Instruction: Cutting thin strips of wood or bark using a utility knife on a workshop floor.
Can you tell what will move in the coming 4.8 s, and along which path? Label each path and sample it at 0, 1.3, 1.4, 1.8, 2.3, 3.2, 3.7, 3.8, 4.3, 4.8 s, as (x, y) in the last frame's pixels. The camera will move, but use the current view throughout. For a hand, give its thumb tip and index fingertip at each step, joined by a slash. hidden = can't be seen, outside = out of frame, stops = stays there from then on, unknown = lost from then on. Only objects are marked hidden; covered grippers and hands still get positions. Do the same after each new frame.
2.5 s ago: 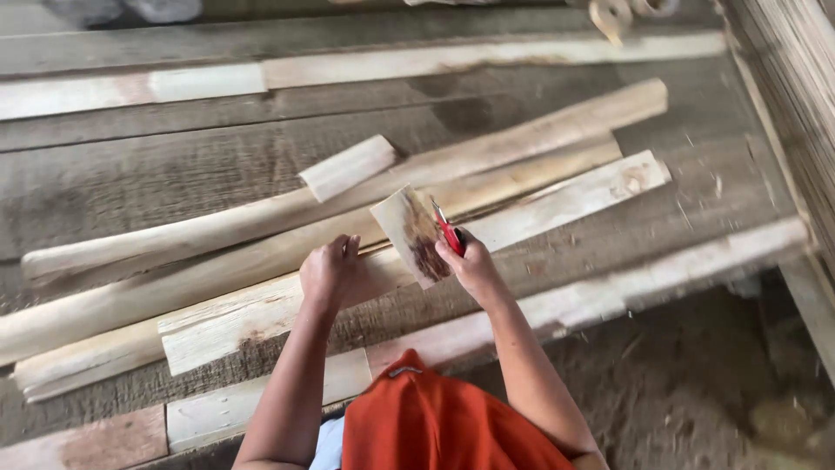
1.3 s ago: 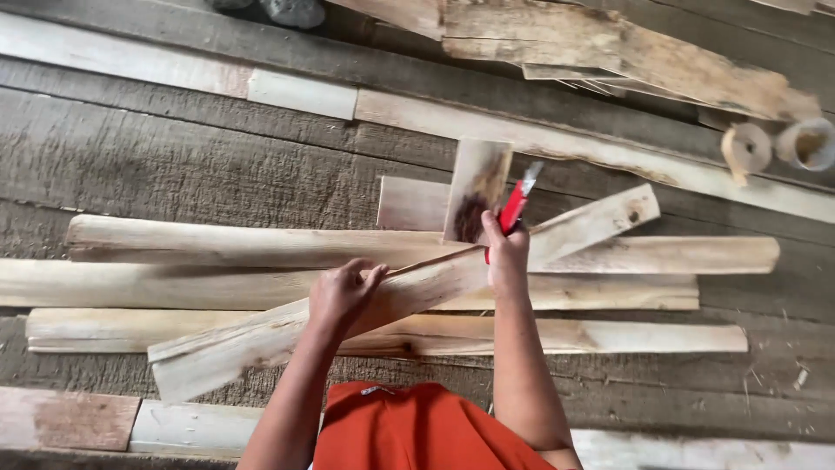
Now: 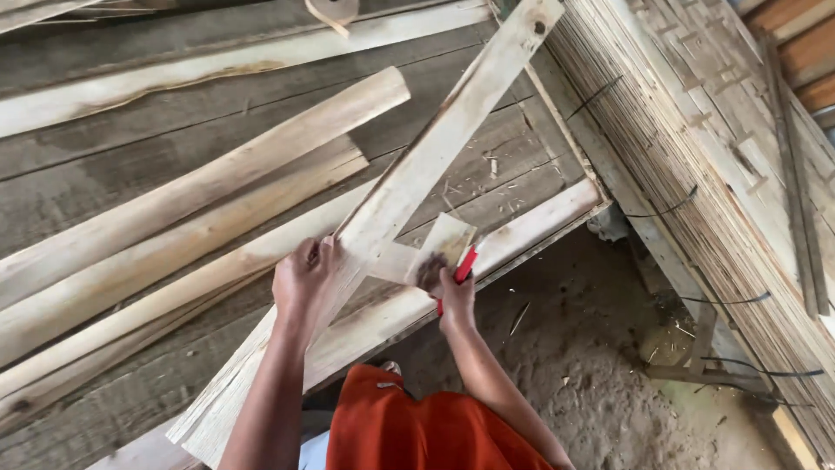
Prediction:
red utility knife: (461, 272) (417, 248) (409, 263) (409, 230) (407, 222) (477, 192) (473, 192) (494, 180) (520, 156) (515, 149)
long veneer strip with split end: (369, 232) (353, 212) (350, 214) (355, 219) (349, 187) (373, 191) stops
short dark-stained veneer piece: (441, 251) (414, 245) (411, 247) (400, 257) (402, 258) (446, 217) (454, 203) (473, 182) (509, 147) hidden
short pinkish veneer piece: (393, 262) (373, 280) (373, 280) (373, 280) (373, 280) (359, 284) (435, 253) (463, 235) (516, 191) (480, 196)
left hand: (331, 242)/(325, 265) (318, 226)/(313, 245) (316, 229)/(311, 246) (325, 234)/(322, 255) (304, 228)/(307, 248) (384, 291)/(377, 260) (460, 235)/(437, 226) (486, 214)/(463, 207) (518, 173)/(500, 174) (490, 172)/(471, 165)
right hand: (445, 267)/(453, 269) (423, 263)/(413, 228) (423, 269)/(410, 236) (405, 253)/(418, 229) (401, 244)/(417, 225) (469, 207)/(478, 198) (475, 198)/(478, 192) (492, 181)/(496, 176) (525, 160)/(526, 151) (503, 163)/(502, 154)

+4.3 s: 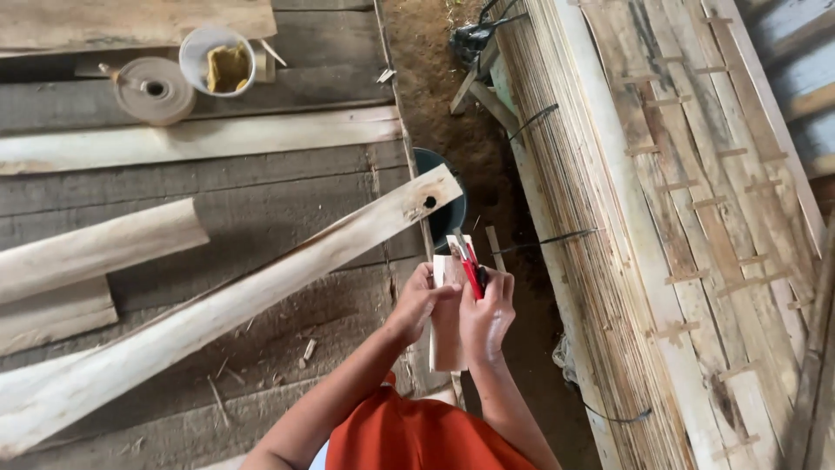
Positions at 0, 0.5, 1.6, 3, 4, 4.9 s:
red utility knife: (470, 272) (474, 249) (501, 245) (404, 285) (361, 291) (355, 317)
long veneer strip with split end: (215, 311) (215, 311) (225, 314) (169, 354) stops
short pinkish veneer piece: (447, 317) (405, 302) (457, 244) (337, 294) stops
left hand: (462, 288)/(445, 273) (428, 275)/(415, 250) (323, 305)/(337, 254) (353, 317)/(344, 278) (355, 322)/(339, 278) (345, 318)/(330, 276)
right hand: (474, 277)/(477, 271) (452, 264)/(458, 246) (474, 259)/(482, 254) (391, 297)/(394, 302) (362, 297)/(369, 268) (355, 327)/(360, 296)

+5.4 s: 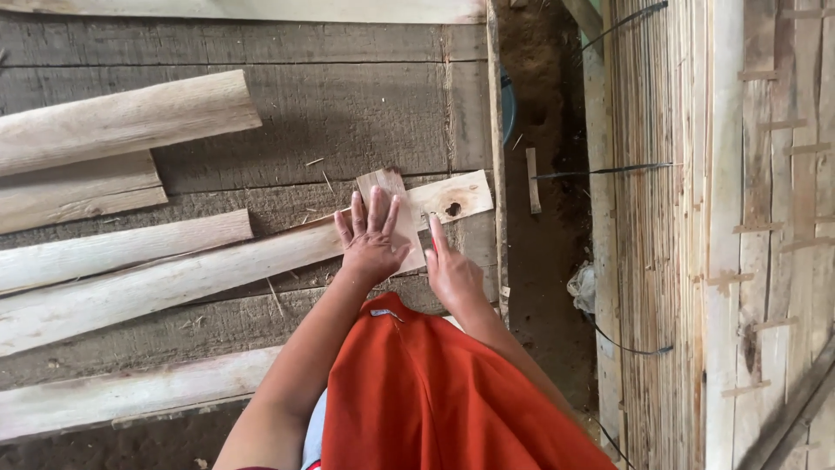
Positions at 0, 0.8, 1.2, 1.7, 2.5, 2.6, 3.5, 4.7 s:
right hand: (432, 249)/(437, 214) (419, 232)/(420, 202) (427, 265)/(426, 231) (416, 225)/(417, 187) (426, 251)/(426, 218) (421, 258)/(420, 223) (420, 225)/(424, 187) (422, 241)/(425, 206)

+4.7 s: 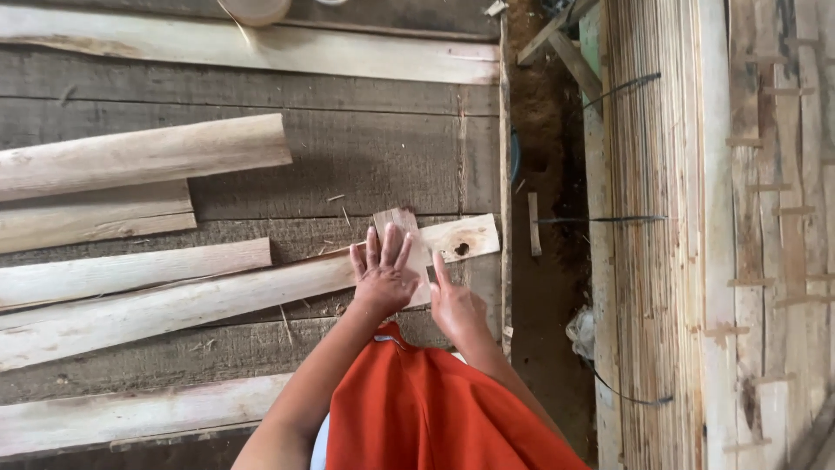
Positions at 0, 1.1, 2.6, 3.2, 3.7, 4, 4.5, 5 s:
red utility knife: hidden hidden hidden (437, 281) (462, 324) stops
veneer offcut with knot hole: hidden hidden hidden (472, 228) (472, 228) (486, 232) (492, 233) (501, 214)
left hand: (417, 280)/(407, 238) (419, 277)/(410, 232) (415, 274)/(406, 230) (418, 269)/(410, 224) (413, 259)/(422, 220) (414, 265)/(427, 224) (463, 239)/(445, 207) (462, 235)/(455, 215)
right hand: (434, 287)/(437, 252) (428, 269)/(431, 238) (421, 272)/(423, 239) (435, 292)/(438, 257) (456, 261)/(466, 249) (456, 255)/(472, 234) (466, 259)/(477, 244) (496, 238)/(513, 239)

